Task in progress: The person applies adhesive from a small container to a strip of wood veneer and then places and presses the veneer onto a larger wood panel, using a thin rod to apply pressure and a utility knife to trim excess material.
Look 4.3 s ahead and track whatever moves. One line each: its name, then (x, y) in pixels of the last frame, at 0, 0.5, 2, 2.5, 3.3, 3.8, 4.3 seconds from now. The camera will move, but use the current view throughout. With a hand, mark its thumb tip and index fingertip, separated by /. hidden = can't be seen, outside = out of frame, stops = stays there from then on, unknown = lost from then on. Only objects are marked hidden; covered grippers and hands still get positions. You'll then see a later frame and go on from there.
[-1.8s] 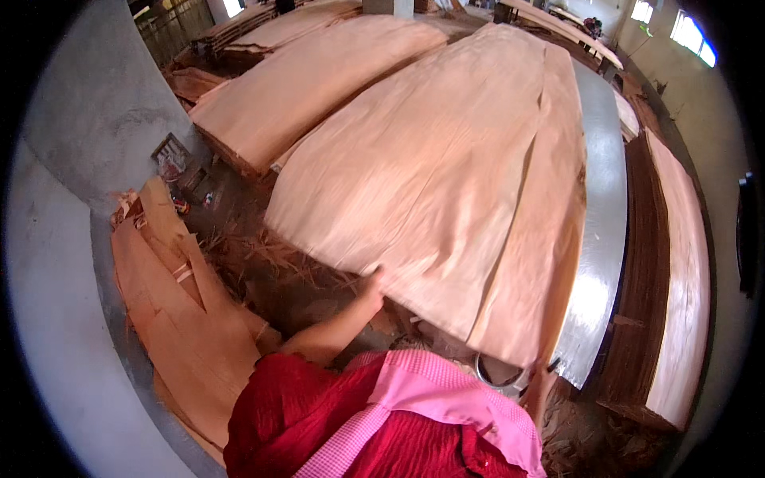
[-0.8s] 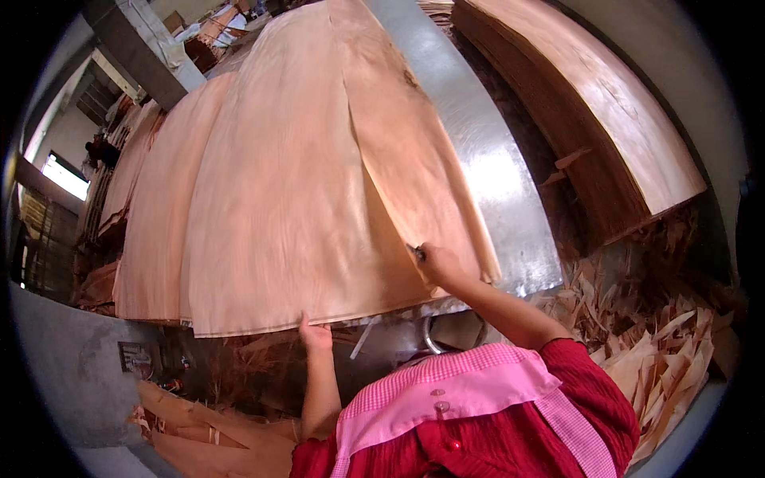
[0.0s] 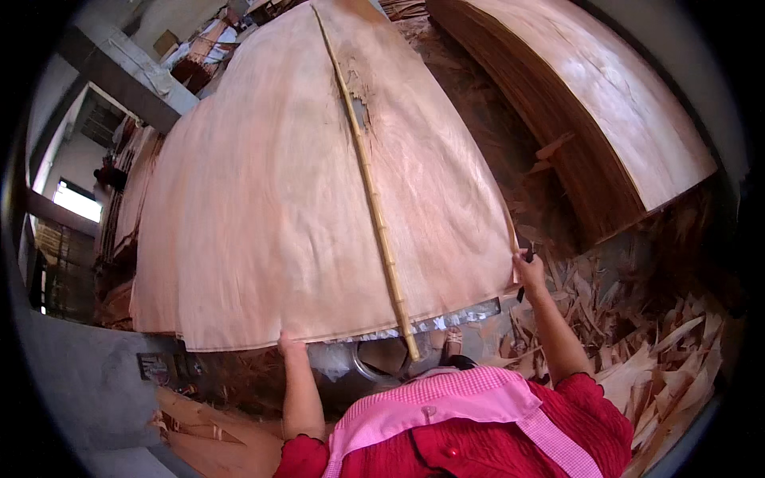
large pale veneer sheet: (335, 191) (329, 290) stops
thin bamboo rod: (367, 179) (386, 228) (273, 259) stops
flat black knife: (526, 255) (522, 242) (410, 371) (403, 360) (409, 323) (404, 338) (397, 334)
white tape strip: hidden hidden (388, 369) (396, 373) (375, 351) (385, 348) (395, 344)
left hand: (281, 326)/(287, 320) (418, 347)/(417, 354) (372, 382)/(374, 378) (381, 364)/(381, 358) (352, 364)/(355, 364) (382, 409)/(381, 409) (384, 346)/(383, 349)
right hand: (515, 255)/(515, 255) (508, 246)/(504, 245) (417, 373)/(407, 363) (397, 368)/(406, 362) (390, 325)/(397, 320) (397, 339)/(396, 336) (391, 338)/(389, 335)

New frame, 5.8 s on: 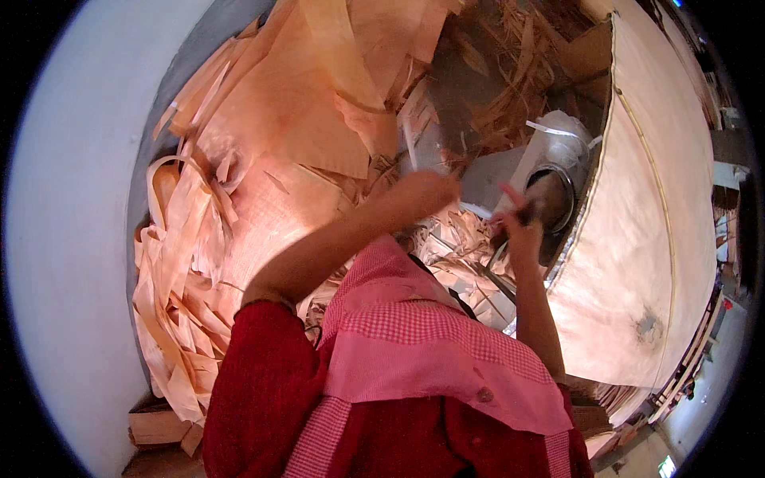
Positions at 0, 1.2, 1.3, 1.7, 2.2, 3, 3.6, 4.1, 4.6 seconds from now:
flat black knife: (521, 219) (551, 281) (551, 265) (443, 273) (388, 293) (378, 288) (310, 193) (300, 211) (359, 224)
white tape strip: (478, 210) (543, 263) (511, 270) (427, 272) (380, 290) (334, 228) (299, 179) (288, 207) (345, 206)
left hand: (442, 197)/(446, 191) (513, 292)/(514, 283) (458, 297)/(460, 293) (385, 316)/(383, 295) (300, 270)/(268, 252) (253, 273)/(238, 260) (248, 280)/(244, 263) (260, 166)/(263, 164) (195, 188)/(188, 170)
right hand: (508, 215)/(505, 205) (546, 265)/(544, 253) (569, 241)/(564, 237) (434, 277)/(438, 279) (376, 303)/(387, 304) (363, 292)/(368, 291) (290, 190)/(298, 189) (284, 218)/(291, 215) (335, 219)/(347, 213)

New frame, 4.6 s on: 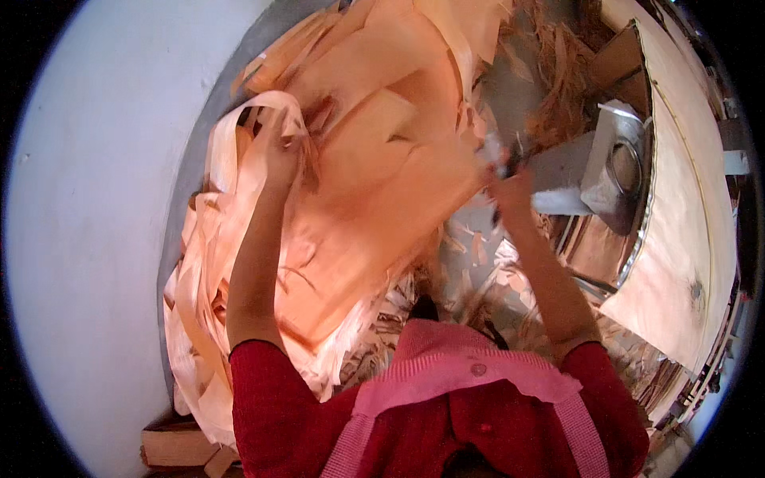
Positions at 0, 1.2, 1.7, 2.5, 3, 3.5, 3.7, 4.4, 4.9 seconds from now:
thin bamboo rod: (699, 185) (699, 185) (699, 185) (699, 185) (698, 270) (698, 234) stops
flat black knife: (508, 173) hidden (680, 432) (690, 357) (689, 350) (689, 352) (686, 365) (699, 327) (709, 304)
white tape strip: (494, 155) hidden (672, 418) (680, 371) (684, 358) (690, 352) (688, 353) (683, 355) (701, 330)
orange veneer patch piece: (371, 221) (675, 212) (657, 341) (651, 303) (632, 306) (642, 331) (635, 347) (644, 290) (645, 286)
left hand: (301, 131)/(290, 113) (524, 301)/(515, 236) (650, 277)/(648, 271) (685, 240)/(689, 232) (703, 262)/(706, 256) (661, 326)/(664, 319) (680, 348)/(680, 343) (687, 254)/(691, 246) (680, 247)/(676, 242)

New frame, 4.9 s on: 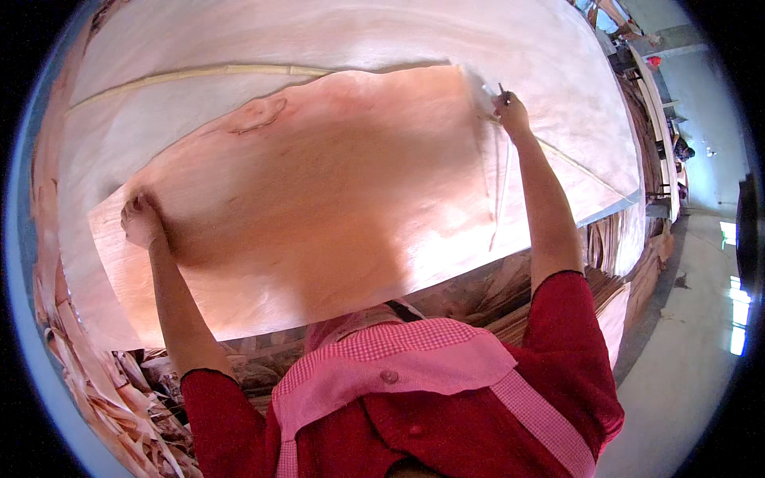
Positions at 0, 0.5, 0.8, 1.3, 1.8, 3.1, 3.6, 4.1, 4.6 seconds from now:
flat black knife: (503, 96) (492, 93) (532, 77) (174, 210) (130, 233) (385, 203) (426, 142) (136, 214) (173, 177)
orange veneer patch piece: (317, 197) (307, 204) (295, 209) (289, 195) (286, 195) (297, 203) stops
left hand: (142, 193)/(135, 198) (142, 196)/(138, 202) (152, 193)/(146, 194) (125, 238)/(116, 228) (130, 235)/(120, 220) (154, 227)/(142, 219) (162, 226)/(150, 217) (166, 229)/(146, 223) (168, 223)/(145, 222)
right hand: (491, 98)/(497, 100) (479, 104)/(477, 86) (514, 74)/(518, 63) (166, 222)/(165, 213) (136, 240)/(139, 228) (399, 201)/(378, 197) (428, 147)/(408, 136) (129, 229)/(134, 223) (165, 198)/(163, 193)

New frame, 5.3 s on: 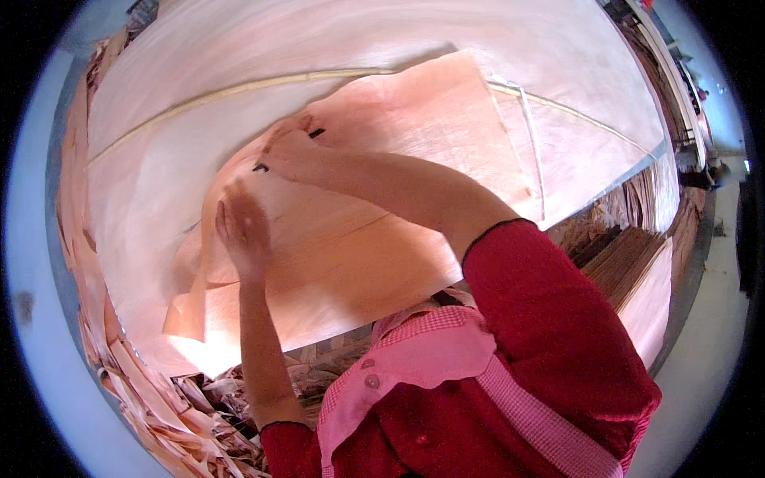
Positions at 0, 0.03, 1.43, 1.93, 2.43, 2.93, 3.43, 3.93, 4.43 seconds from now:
flat black knife: (288, 151) (289, 149) (399, 143) stops
white tape strip: (532, 137) (532, 137) (532, 137) (532, 137) (532, 137) (515, 150) (515, 126) (460, 175) (524, 194)
curled veneer offcut: hidden hidden (249, 301) (373, 246) (335, 191) (191, 164) (318, 109) (358, 101) (371, 101)
left hand: (254, 215)/(233, 196) (258, 211)/(237, 193) (256, 208)/(243, 204) (246, 208)/(233, 200) (247, 319)/(233, 294) (150, 204)/(143, 196) (368, 152)/(364, 133) (455, 166)/(459, 144) (357, 202)/(353, 195)
right hand: (282, 164)/(273, 161) (285, 162)/(275, 159) (431, 71)/(431, 62) (496, 187)/(495, 169) (466, 35)/(454, 11) (491, 81)/(508, 90) (499, 69)/(497, 73) (466, 156)/(461, 159) (515, 183)/(510, 183)

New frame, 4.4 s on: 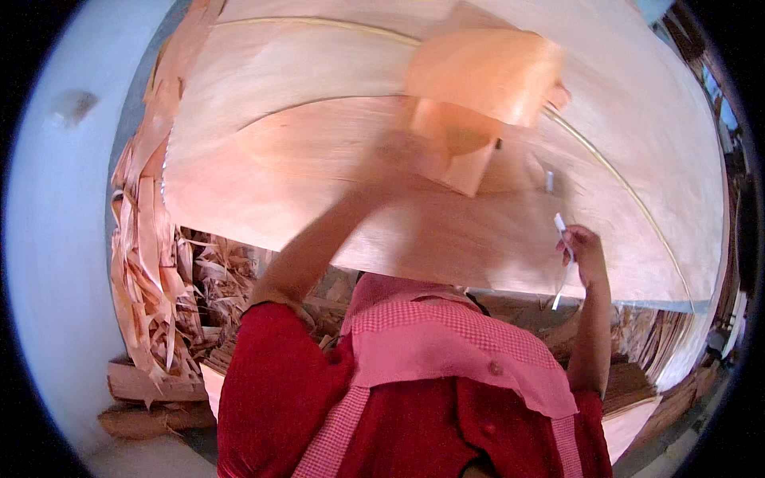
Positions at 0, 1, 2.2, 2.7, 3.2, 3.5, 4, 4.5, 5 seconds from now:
thin bamboo rod: (562, 122) (562, 122) (562, 122) (562, 122) (562, 122) (493, 83) (489, 77) (509, 84) (495, 81)
flat black knife: (498, 143) (498, 143) (498, 143) (498, 143) (498, 143) (498, 143) (498, 143) (470, 69) (509, 154)
white tape strip: (565, 257) (266, 185) (358, 220) (428, 239) (540, 210) (428, 143) (464, 120) (470, 53) (519, 138)
curled veneer offcut: (478, 96) (460, 106) (460, 106) (460, 106) (505, 74) (547, 12) stops
left hand: (425, 166)/(425, 160) (253, 158)/(253, 141) (329, 202)/(342, 185) (410, 210)/(423, 195) (467, 134)/(483, 121) (416, 45)/(418, 24) (426, 117)/(438, 109) (389, 41)/(394, 30) (451, 24)/(457, 11)
right hand: (561, 233)/(557, 232) (256, 148)/(255, 158) (361, 209)/(360, 213) (435, 211)/(430, 219) (533, 199)/(525, 193) (434, 156)/(432, 161) (466, 122)/(464, 115) (456, 83)/(452, 56) (494, 157)/(515, 135)

